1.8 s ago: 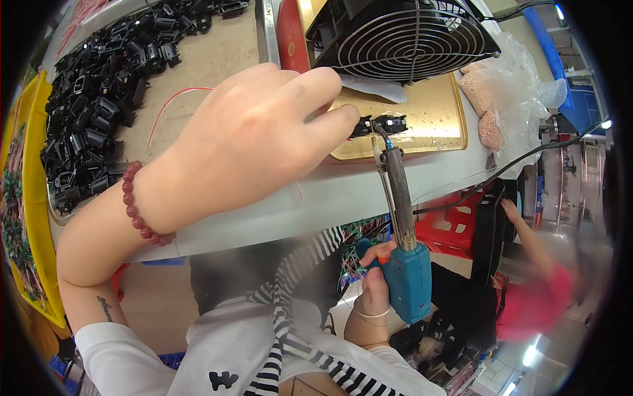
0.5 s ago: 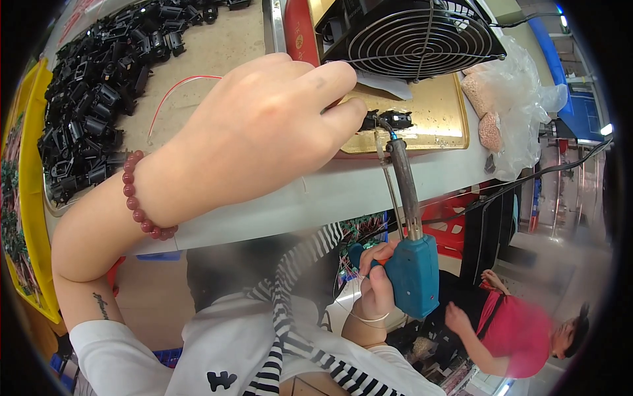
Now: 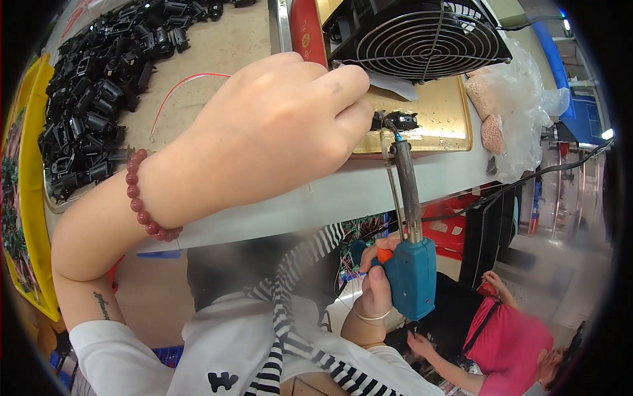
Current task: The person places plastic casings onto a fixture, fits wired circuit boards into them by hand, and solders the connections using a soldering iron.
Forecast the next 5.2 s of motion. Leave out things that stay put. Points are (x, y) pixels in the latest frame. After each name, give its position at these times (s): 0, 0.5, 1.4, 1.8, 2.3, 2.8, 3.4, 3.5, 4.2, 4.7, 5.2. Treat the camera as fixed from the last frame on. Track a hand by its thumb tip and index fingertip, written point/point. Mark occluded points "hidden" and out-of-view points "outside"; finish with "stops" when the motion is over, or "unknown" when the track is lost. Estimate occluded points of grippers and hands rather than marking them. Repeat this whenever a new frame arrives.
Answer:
green circuit board with wires: hidden hidden hidden hidden hidden hidden (344, 121) (345, 120) (352, 115) (348, 105) (348, 107)
left hand: (324, 129)/(360, 107) (325, 131)/(360, 107) (325, 131)/(356, 106) (323, 130)/(356, 107) (329, 132)/(368, 106) (327, 131)/(361, 108) (333, 127)/(349, 109) (328, 128)/(344, 111) (321, 107)/(329, 100) (324, 109)/(323, 100) (324, 111)/(322, 102)
right hand: (368, 263)/(383, 243) (384, 264)/(397, 238) (377, 265)/(393, 238) (382, 269)/(398, 240) (380, 271)/(395, 232) (373, 271)/(391, 231) (377, 275)/(395, 233) (378, 275)/(395, 234) (373, 274)/(385, 246) (371, 270)/(385, 256) (371, 268)/(384, 256)

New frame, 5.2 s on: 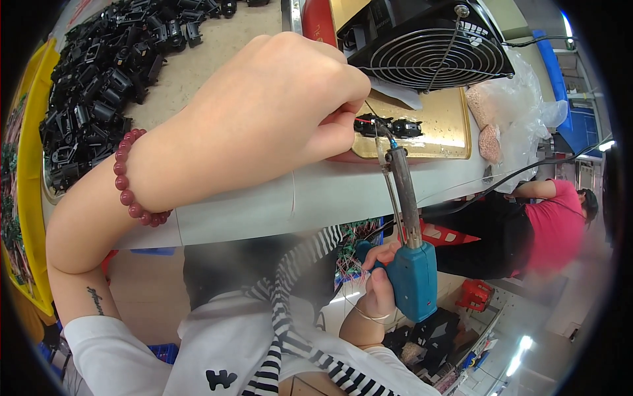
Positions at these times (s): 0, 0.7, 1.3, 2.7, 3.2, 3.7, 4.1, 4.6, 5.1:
teal soldering gun: (413, 255) (414, 255) (412, 256) (414, 255) (413, 260) (417, 263) (420, 263) (416, 245) (420, 234)
black plastic casing: (388, 127) (388, 127) (388, 127) (388, 127) (388, 127) (388, 127) (388, 127) (391, 125) (40, 93)
green circuit board with wires: (359, 113) (360, 114) (362, 113) (363, 113) (362, 113) (362, 112) (343, 73) (124, 38) hidden
left hand: (336, 115)/(334, 106) (336, 115)/(334, 107) (341, 113)/(337, 106) (340, 113)/(335, 105) (342, 112)/(335, 104) (340, 113)/(335, 104) (335, 93)/(328, 65) (381, 143)/(379, 112) unknown
right hand: (370, 269)/(382, 258) (372, 269)/(383, 251) (374, 251)/(378, 255) (370, 262)/(388, 243) (368, 262)/(386, 249) (376, 258)/(391, 249) (382, 278)/(398, 240) (389, 260)/(398, 235) (394, 249)/(407, 223)

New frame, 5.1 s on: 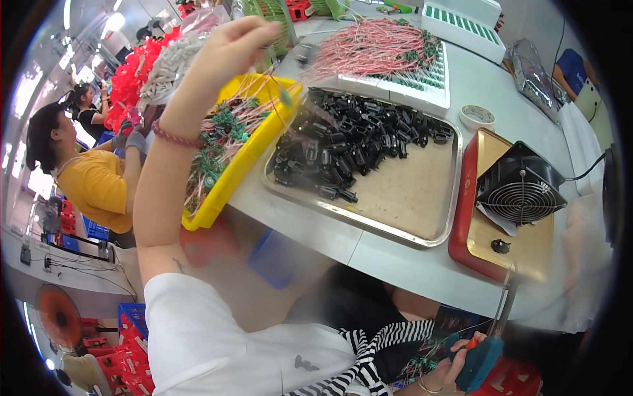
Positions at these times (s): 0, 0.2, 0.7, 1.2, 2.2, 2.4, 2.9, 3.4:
teal soldering gun: (488, 346) (488, 343) (487, 338) (486, 340) (500, 339) (512, 324) (540, 278) (529, 301)
black plastic casing: (315, 127) (228, 34) hidden hidden hidden hidden hidden hidden
green circuit board with wires: (285, 96) (214, 36) hidden hidden hidden hidden hidden hidden
left hand: (277, 28)/(279, 37) (213, 53)/(214, 56) (206, 109)/(201, 107) (209, 109)/(211, 106) (253, 88)/(244, 96) (269, 98)/(263, 92) (337, 332)/(338, 325) (325, 327)/(331, 319)
right hand: (463, 353)/(482, 335) (465, 350)/(479, 336) (462, 347)/(478, 330) (468, 353)/(474, 334) (478, 359)/(497, 354) (498, 332)/(518, 324) (530, 299)/(545, 295) (525, 315)/(540, 303)

